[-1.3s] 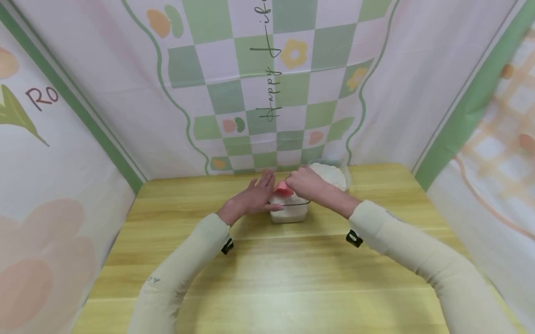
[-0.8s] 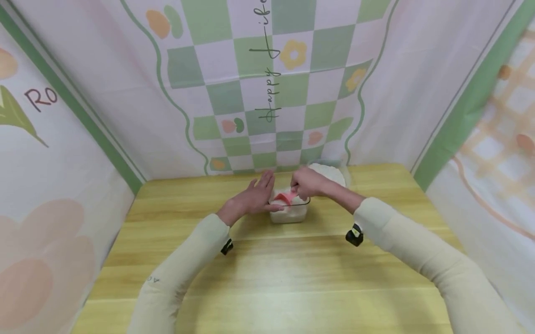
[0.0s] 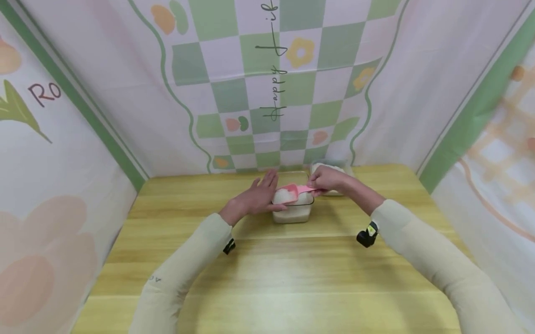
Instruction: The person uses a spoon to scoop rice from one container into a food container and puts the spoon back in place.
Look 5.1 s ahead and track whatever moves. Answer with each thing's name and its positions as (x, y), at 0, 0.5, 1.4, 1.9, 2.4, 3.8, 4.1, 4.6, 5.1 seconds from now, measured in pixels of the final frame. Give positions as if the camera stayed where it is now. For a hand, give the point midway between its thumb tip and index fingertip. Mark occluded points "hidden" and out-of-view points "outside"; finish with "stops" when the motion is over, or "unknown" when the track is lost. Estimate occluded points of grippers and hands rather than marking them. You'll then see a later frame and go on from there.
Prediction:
pink plastic scoop: (293, 192) (300, 188) (321, 176) (337, 166) (349, 163) (358, 164) (359, 164) (361, 169) (359, 173)
right hand: (321, 190) (329, 188) (351, 179) (366, 171) (377, 167) (384, 168) (385, 170) (386, 173) (386, 176)

